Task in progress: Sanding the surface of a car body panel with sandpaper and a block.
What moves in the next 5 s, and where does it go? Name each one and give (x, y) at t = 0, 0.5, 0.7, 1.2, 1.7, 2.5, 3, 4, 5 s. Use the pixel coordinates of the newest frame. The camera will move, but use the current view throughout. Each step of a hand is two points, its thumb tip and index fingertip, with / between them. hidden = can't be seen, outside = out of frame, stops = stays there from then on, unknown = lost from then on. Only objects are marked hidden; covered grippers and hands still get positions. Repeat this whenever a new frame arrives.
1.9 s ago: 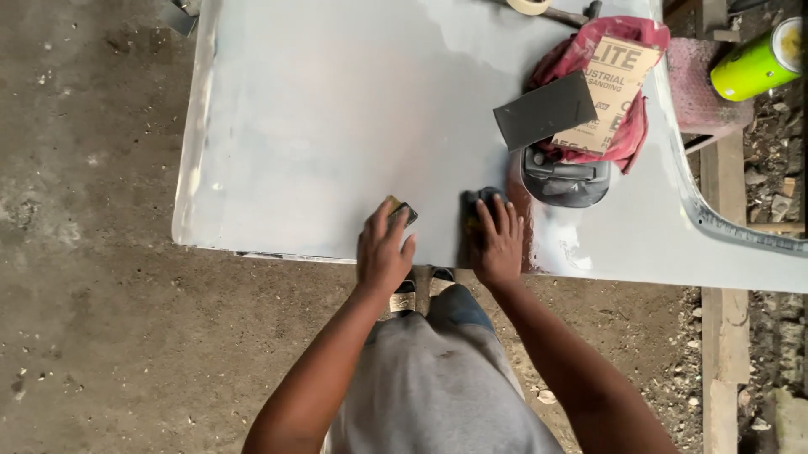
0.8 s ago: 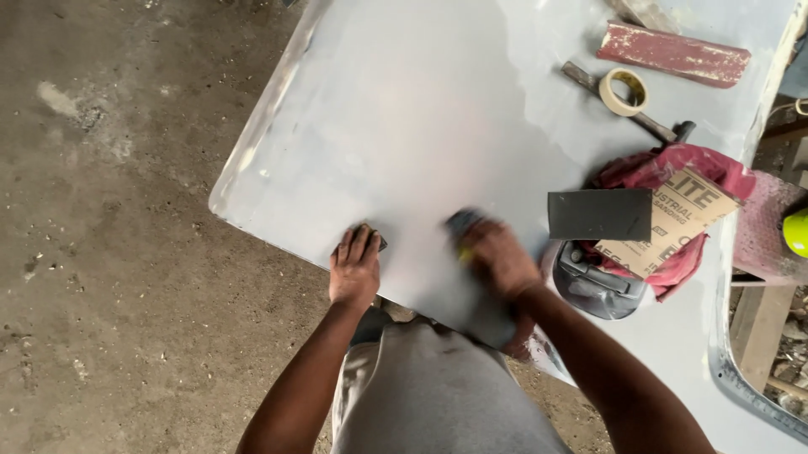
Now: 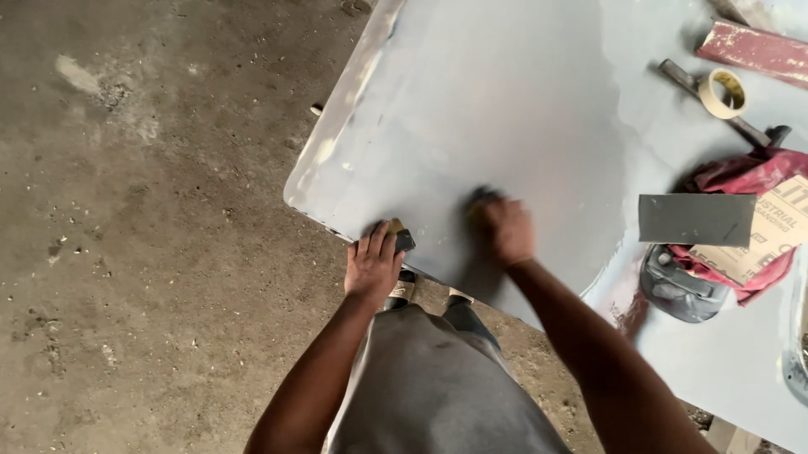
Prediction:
small black sandpaper-wrapped sanding block: (398, 236) (350, 224) (357, 226) (361, 243) (401, 214) (649, 358) (683, 369) (674, 353) (804, 424)
dark gray and yellow rag: (484, 209) (388, 218) (471, 185) (336, 187) (535, 231) (717, 364) (717, 366) (639, 333) (800, 393)
left hand: (401, 254)/(390, 231) (365, 238)/(345, 225) (364, 239)/(347, 226) (375, 253)/(363, 233) (404, 230)/(396, 210) (635, 365)/(647, 350) (665, 376)/(682, 366) (638, 364)/(643, 323) (789, 412)/(795, 386)
right hand: (485, 220)/(481, 205) (392, 245)/(384, 226) (462, 205)/(460, 194) (339, 215)/(330, 198) (516, 258)/(517, 238) (698, 371)/(720, 363) (695, 379)/(721, 363) (661, 372)/(675, 348) (795, 439)/(802, 417)

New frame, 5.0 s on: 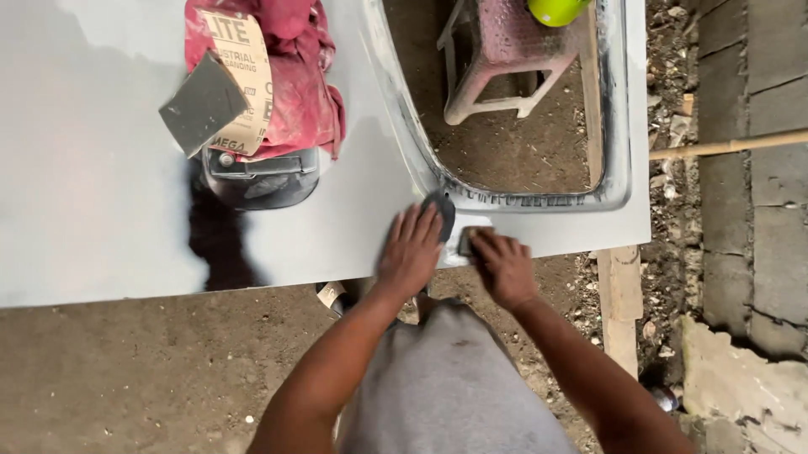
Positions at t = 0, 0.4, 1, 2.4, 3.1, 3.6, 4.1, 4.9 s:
small black sandpaper-wrapped sanding block: (473, 241) (452, 244) (331, 214) (401, 255) (346, 246) (354, 257) (422, 255) (459, 230)
dark gray and yellow rag: (436, 217) (391, 181) (241, 243) (255, 247) (260, 242) (270, 247) (384, 236) (261, 234)
left hand: (432, 242)/(429, 212) (398, 210)/(389, 180) (265, 257)/(239, 241) (280, 265)/(259, 241) (290, 259)/(263, 240) (300, 257)/(270, 241) (384, 260)/(372, 231) (293, 248)/(271, 232)
right hand: (470, 260)/(472, 234) (452, 259)/(455, 232) (335, 233)/(330, 205) (402, 266)/(399, 247) (365, 269)/(361, 251) (363, 278)/(360, 258) (425, 266)/(423, 254) (458, 238)/(462, 229)

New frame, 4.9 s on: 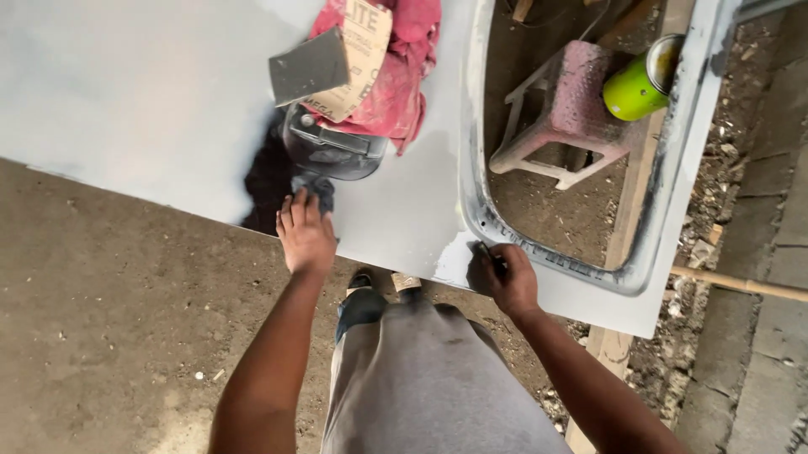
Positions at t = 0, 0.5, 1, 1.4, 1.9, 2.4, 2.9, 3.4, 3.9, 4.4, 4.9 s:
small black sandpaper-wrapped sanding block: (487, 257) (426, 240) (192, 201) (203, 132) (172, 48) (187, 6) outside (201, 41) (230, 145) (190, 169) (311, 220)
dark gray and yellow rag: (312, 194) (314, 201) (169, 172) (116, 161) (113, 149) (119, 111) (56, 113) (54, 109) (53, 108) (59, 112) (288, 183)
left hand: (334, 218)/(321, 196) (325, 227)/(316, 204) (181, 196)/(171, 177) (128, 181)/(121, 161) (124, 169)/(114, 151) (139, 132)/(122, 106) (74, 124)/(58, 106) (70, 130)/(65, 104) (65, 133)/(62, 105) (80, 131)/(72, 106) (287, 201)/(296, 174)
right hand: (484, 264)/(490, 257) (423, 262)/(419, 241) (214, 225)/(195, 209) (203, 157)/(195, 144) (181, 79)/(171, 65) (185, 31)/(186, 26) (198, 19)/outside (189, 76)/(193, 54) (214, 163)/(222, 140) (197, 198)/(181, 170) (309, 244)/(310, 219)

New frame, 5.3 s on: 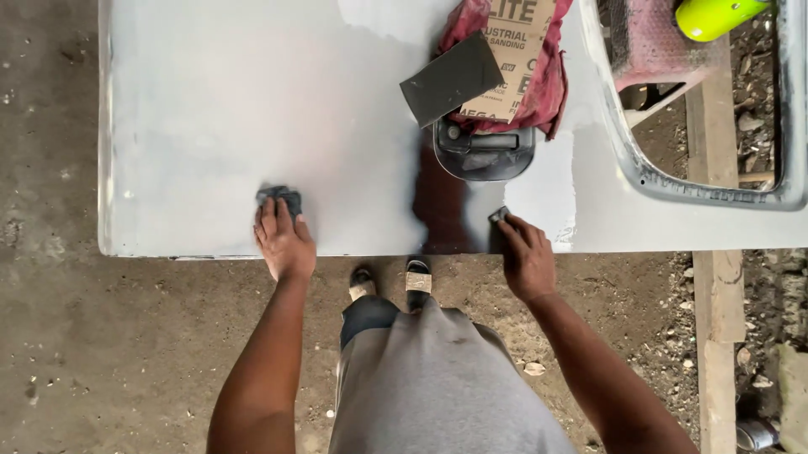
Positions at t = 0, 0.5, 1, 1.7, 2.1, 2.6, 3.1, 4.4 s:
small black sandpaper-wrapped sanding block: (501, 219) (554, 210) (410, 178) (301, 187) (376, 140) (398, 137) (487, 226) (607, 166)
dark gray and yellow rag: (280, 204) (443, 212) (319, 187) (325, 204) (466, 212) (444, 223) (556, 224) (734, 219)
left hand: (304, 219)/(285, 199) (441, 238)/(442, 209) (344, 204)/(317, 180) (298, 215)/(303, 183) (375, 187)/(379, 145) (402, 187)/(399, 144) (498, 271)/(487, 227) (619, 209)/(601, 168)
right hand: (511, 241)/(501, 221) (541, 218)/(548, 206) (416, 199)/(413, 182) (330, 233)/(322, 198) (443, 222)/(476, 204) (421, 243)/(444, 215) (546, 246)/(551, 216) (711, 233)/(726, 211)

